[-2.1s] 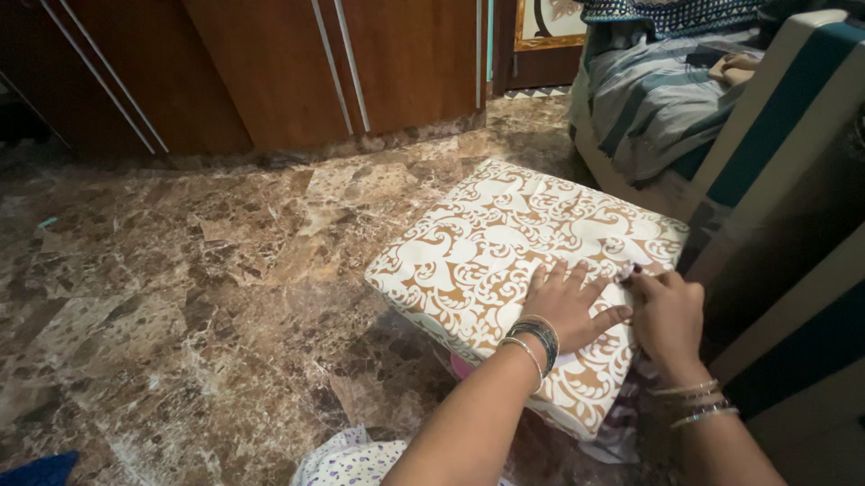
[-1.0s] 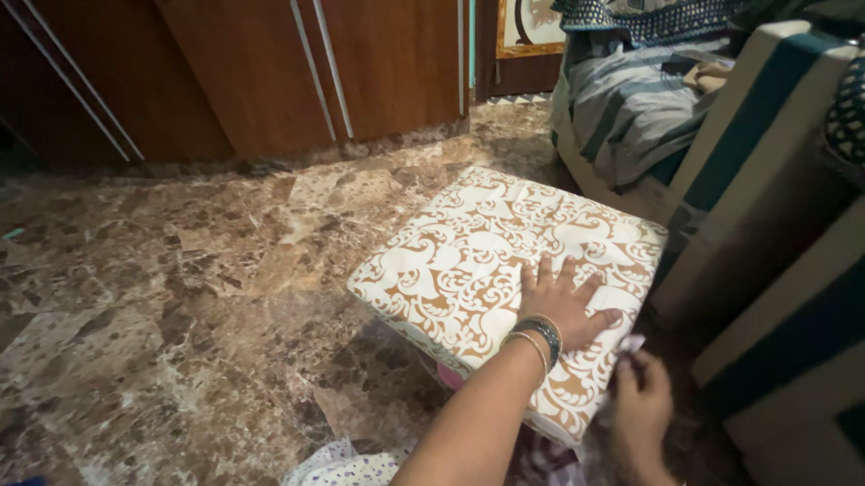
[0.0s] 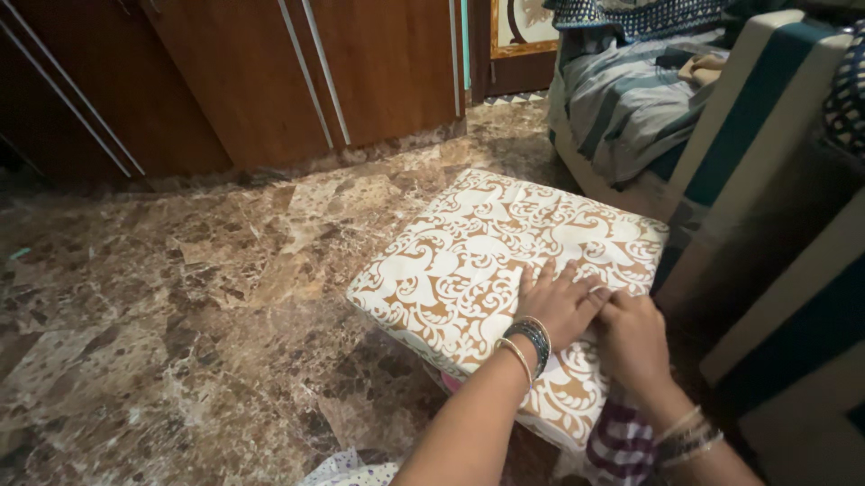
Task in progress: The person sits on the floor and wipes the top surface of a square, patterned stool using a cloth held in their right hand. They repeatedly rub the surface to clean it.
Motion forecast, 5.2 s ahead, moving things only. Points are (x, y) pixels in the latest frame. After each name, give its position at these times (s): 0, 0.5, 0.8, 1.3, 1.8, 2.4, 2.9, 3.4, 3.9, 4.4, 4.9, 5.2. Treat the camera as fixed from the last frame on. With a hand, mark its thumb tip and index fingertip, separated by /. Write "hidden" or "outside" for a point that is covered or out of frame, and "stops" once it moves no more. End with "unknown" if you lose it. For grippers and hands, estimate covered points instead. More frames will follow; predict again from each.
purple and white checked cloth: (619, 425) (622, 406) (590, 449) (566, 460) (601, 427) (600, 422) (591, 432) (594, 436) (603, 433) (590, 464) (583, 467) (602, 446)
left hand: (606, 294)/(595, 275) (612, 303)/(596, 272) (616, 307)/(598, 270) (613, 311)/(595, 274) (612, 319)/(595, 279) (613, 319)/(595, 278) (612, 319)/(594, 280) (612, 316)/(596, 280) (607, 308)/(594, 281) stops
right hand: (600, 318)/(593, 307) (642, 310)/(649, 301) (613, 394)/(620, 385) (585, 433)/(590, 428) (625, 359)/(632, 350) (629, 351)/(633, 342) (620, 364)/(622, 358) (613, 385)/(619, 372) (609, 351)/(606, 330) (586, 399)/(571, 369) (584, 406)/(566, 373) (592, 347)/(580, 334)

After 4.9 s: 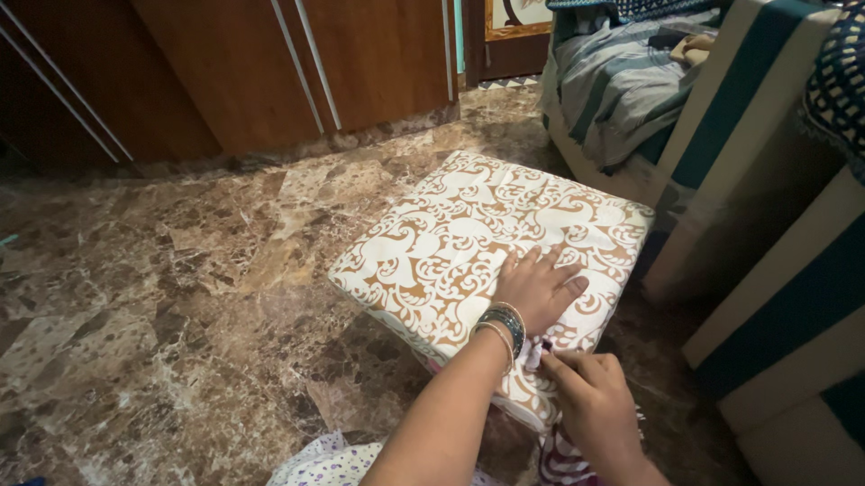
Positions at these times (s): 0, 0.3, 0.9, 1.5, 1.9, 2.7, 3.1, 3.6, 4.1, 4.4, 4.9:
purple and white checked cloth: (557, 446) (578, 426) (566, 439) (579, 403) (576, 421) (574, 422) (570, 420) (570, 425) stops
right hand: (561, 386)/(544, 353) (572, 328)/(560, 315) (566, 360)/(554, 337) (579, 340)/(573, 328) (590, 350)/(586, 329) (593, 362)/(599, 350) (599, 349)/(605, 339) (592, 352)/(599, 335) (574, 356)/(570, 334) stops

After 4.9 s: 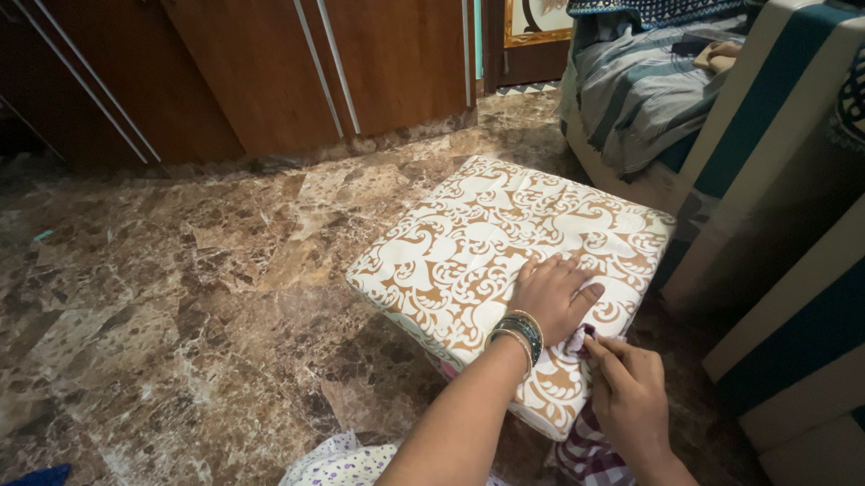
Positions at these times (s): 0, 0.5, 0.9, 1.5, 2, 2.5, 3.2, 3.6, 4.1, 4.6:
purple and white checked cloth: (585, 436) (585, 435) (586, 436) (586, 435) (587, 435) (587, 436) (587, 436) (586, 436) (593, 430) (598, 423)
right hand: (591, 362)/(587, 339) (590, 362)/(587, 339) (593, 364)/(587, 340) (590, 363)/(588, 339) (591, 364)/(587, 340) (593, 365)/(588, 340) (592, 362)/(588, 339) (590, 362)/(589, 340) (600, 350)/(589, 330) (597, 341)/(596, 331)

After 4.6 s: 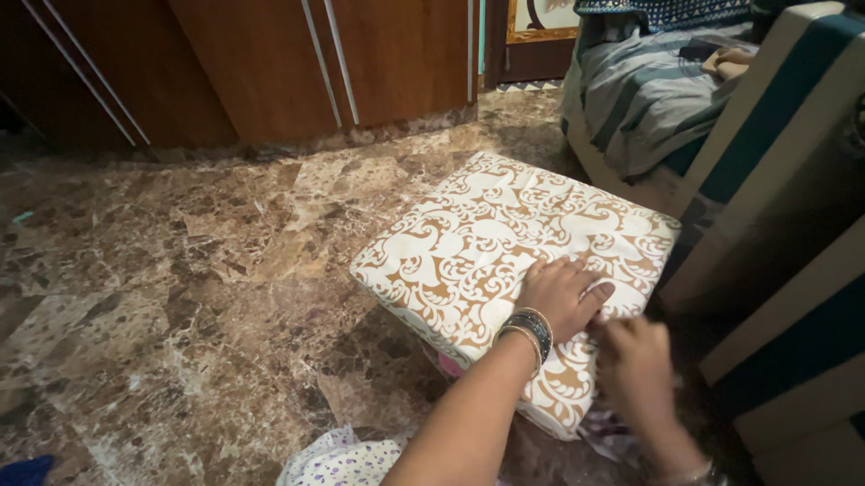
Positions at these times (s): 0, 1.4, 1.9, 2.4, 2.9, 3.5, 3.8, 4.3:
purple and white checked cloth: (601, 421) (576, 443) (576, 445) (578, 446) (579, 447) (579, 449) (591, 445) (601, 419)
right hand: (601, 341)/(601, 331) (606, 400)/(611, 388) (607, 399)/(610, 390) (607, 401)/(610, 390) (607, 400)/(608, 390) (610, 402)/(613, 386) (592, 373)/(585, 349) (604, 333)/(602, 322)

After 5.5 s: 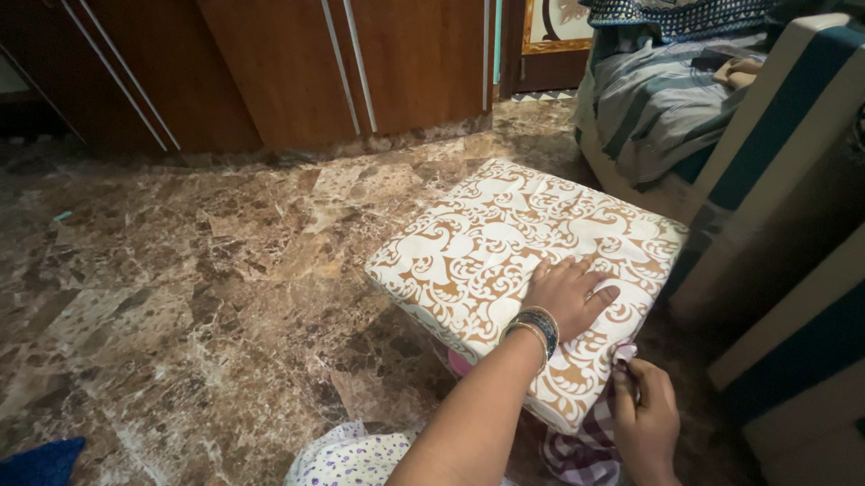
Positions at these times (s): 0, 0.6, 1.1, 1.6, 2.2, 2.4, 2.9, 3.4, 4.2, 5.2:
purple and white checked cloth: (595, 429) (594, 426) (594, 428) (595, 428) (595, 434) (599, 440) (608, 411) (597, 426) (577, 440) (579, 443)
left hand: (616, 294)/(606, 273) (614, 295)/(605, 274) (615, 294)/(604, 273) (614, 295)/(605, 273) (609, 287)/(599, 276) (598, 276)/(591, 268) (603, 274)/(598, 268) (604, 279)/(598, 268) (609, 288)/(603, 279) (612, 293)/(601, 275)
right hand: (619, 377)/(630, 364) (619, 378)/(629, 364) (619, 377)/(628, 365) (618, 378)/(628, 364) (611, 382)/(615, 358) (599, 366)/(587, 340) (611, 299)/(604, 286) (597, 347)/(586, 321) (589, 392)/(581, 369) (585, 391)/(581, 369)

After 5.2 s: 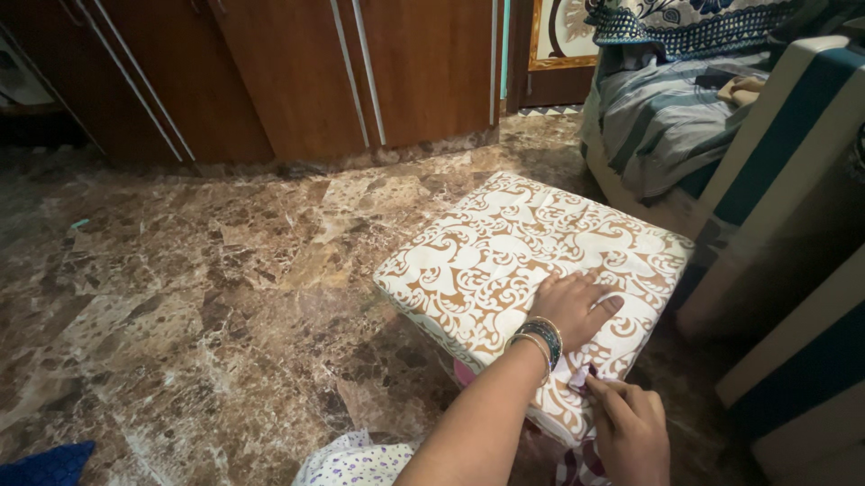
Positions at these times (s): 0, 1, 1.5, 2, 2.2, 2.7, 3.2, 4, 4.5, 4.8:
purple and white checked cloth: (587, 454) (588, 455) (588, 454) (588, 455) (588, 455) (588, 455) (588, 456) (614, 432) (587, 442) (606, 445)
left hand: (620, 304)/(609, 286) (621, 305)/(610, 286) (621, 304)/(610, 285) (621, 305)/(610, 287) (621, 304)/(610, 286) (621, 304)/(610, 287) (620, 304)/(609, 286) (618, 303)/(608, 286) (610, 289)/(607, 286) (607, 286)/(601, 275)
right hand: (593, 402)/(588, 379) (592, 402)/(587, 378) (593, 403)/(587, 379) (594, 405)/(588, 379) (594, 405)/(587, 380) (592, 405)/(587, 379) (593, 404)/(587, 378) (622, 338)/(611, 313) (584, 372)/(576, 354) (594, 352)/(585, 328)

